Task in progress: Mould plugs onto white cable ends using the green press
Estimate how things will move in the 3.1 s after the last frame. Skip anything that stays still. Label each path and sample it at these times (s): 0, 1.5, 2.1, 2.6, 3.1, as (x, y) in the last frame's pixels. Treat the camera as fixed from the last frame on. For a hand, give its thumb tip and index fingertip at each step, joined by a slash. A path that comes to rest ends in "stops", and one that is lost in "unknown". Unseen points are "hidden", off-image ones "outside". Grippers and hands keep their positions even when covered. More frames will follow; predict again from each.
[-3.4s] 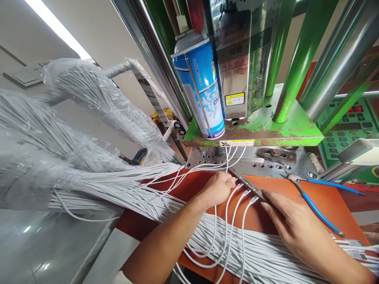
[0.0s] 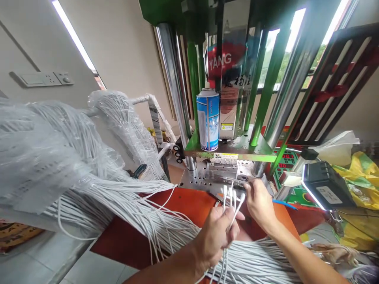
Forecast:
metal plug holder bar: (218, 198) (218, 198) (228, 202) hidden hidden
metal plug holder bar: (236, 184) (233, 195) (233, 195) (233, 195) hidden
bunch of four white cables: hidden (230, 225) (226, 216) (216, 192) (221, 194)
left hand: (233, 204)/(240, 216) (230, 259)/(241, 246) (240, 260)/(232, 238) (232, 181)/(228, 186) (222, 174)/(225, 166)
right hand: (247, 185)/(248, 187) outside (244, 207)/(241, 210) unknown

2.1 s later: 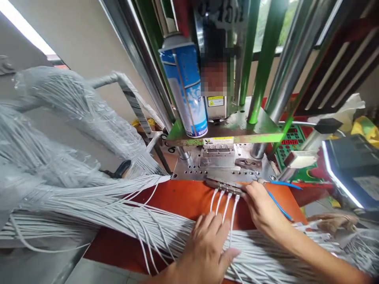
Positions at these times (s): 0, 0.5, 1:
bunch of four white cables: (224, 207) (212, 181) (218, 182)
left hand: (241, 254)/(231, 229) (229, 168)/(224, 174) (217, 161)/(220, 151)

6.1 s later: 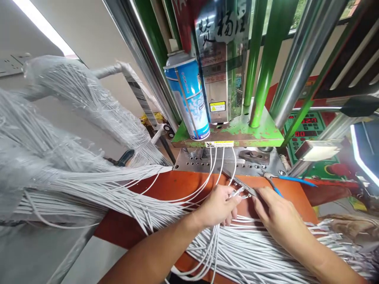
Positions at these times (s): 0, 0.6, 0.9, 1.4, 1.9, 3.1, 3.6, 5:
metal plug holder bar: (243, 185) (245, 187) (258, 193) (266, 192) (268, 194) (264, 191) (260, 193) (230, 191)
bunch of four white cables: (216, 232) (222, 231) (222, 227) (225, 225) (226, 229) (228, 223) (228, 219) (232, 227)
left hand: (247, 196)/(238, 206) (250, 199)/(244, 207) (251, 192)/(244, 200) (258, 197)/(243, 203) (260, 199)/(246, 205) (245, 190)/(237, 200) (232, 191)/(232, 198) (214, 160)/(210, 163)
right hand: (254, 199)/(253, 200) (252, 200)/(253, 205) (260, 200)/(260, 206) (267, 204)/(264, 208) (267, 203)/(264, 207) (268, 202)/(264, 204) (265, 205)/(262, 203) (254, 210)/(252, 201)

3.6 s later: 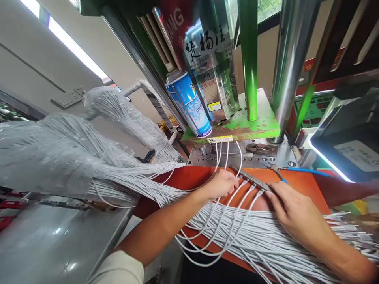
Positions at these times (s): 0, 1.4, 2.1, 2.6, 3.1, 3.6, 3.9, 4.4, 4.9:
metal plug holder bar: hidden hidden hidden hidden hidden (243, 150) (248, 161) (238, 172) (238, 172)
metal plug holder bar: (253, 180) (230, 179) (227, 182) (232, 191) stops
bunch of four white cables: (224, 156) (224, 156) (225, 158) (225, 153) (215, 158) (219, 189) (216, 200) (219, 223) (226, 224)
left hand: (238, 182)/(237, 188) (219, 154)/(216, 157) (232, 172)/(220, 145) (228, 171)/(217, 144) (225, 153)/(220, 141) (220, 177)/(234, 189) (219, 192)/(231, 207) (221, 221)/(227, 237) (224, 219)/(235, 217)
right hand: (268, 193)/(267, 193) (258, 198)/(257, 191) (261, 192)/(259, 184) (234, 124)/(238, 127) (231, 123)/(235, 116) (254, 156)/(255, 158) (255, 161)/(258, 166) (246, 173)/(238, 178) unknown

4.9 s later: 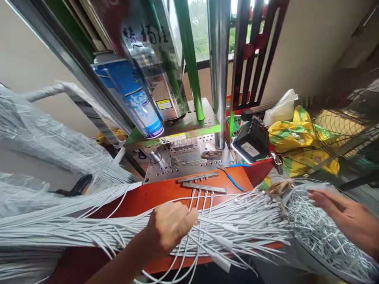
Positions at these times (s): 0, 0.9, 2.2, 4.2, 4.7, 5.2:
bunch of four white cables: (192, 222) (138, 172) hidden hidden hidden hidden
bunch of four white cables: (200, 210) (200, 210) (187, 176) (182, 178) (182, 178) (159, 165)
left hand: (190, 220)/(199, 214) (129, 177)/(110, 165) (181, 155)/(184, 150) (126, 261)/(137, 234) (180, 224)/(182, 199) (164, 185)/(164, 180)

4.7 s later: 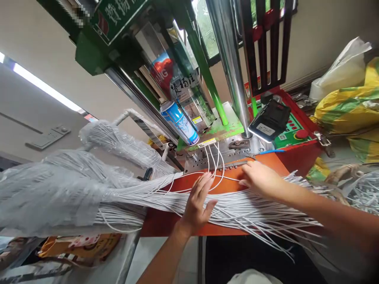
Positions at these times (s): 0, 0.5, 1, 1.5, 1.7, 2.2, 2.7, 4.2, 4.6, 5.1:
bunch of four white cables: (214, 164) (192, 158) (199, 160) (210, 165) stops
bunch of four white cables: hidden hidden (215, 190) (236, 208) (251, 235) (229, 213) (220, 193) (216, 200) (217, 201) (221, 199)
left hand: (214, 201)/(213, 181) (199, 174)/(199, 170) (199, 181)/(202, 176) (229, 225)/(229, 227) (251, 246)/(248, 254) (240, 189)/(245, 204) (228, 170)/(227, 178) (224, 168)/(225, 176) (228, 172)/(226, 181) (225, 170)/(226, 177)
right hand: (257, 181)/(250, 168) (246, 194)/(244, 193) (227, 189)/(239, 194) unknown

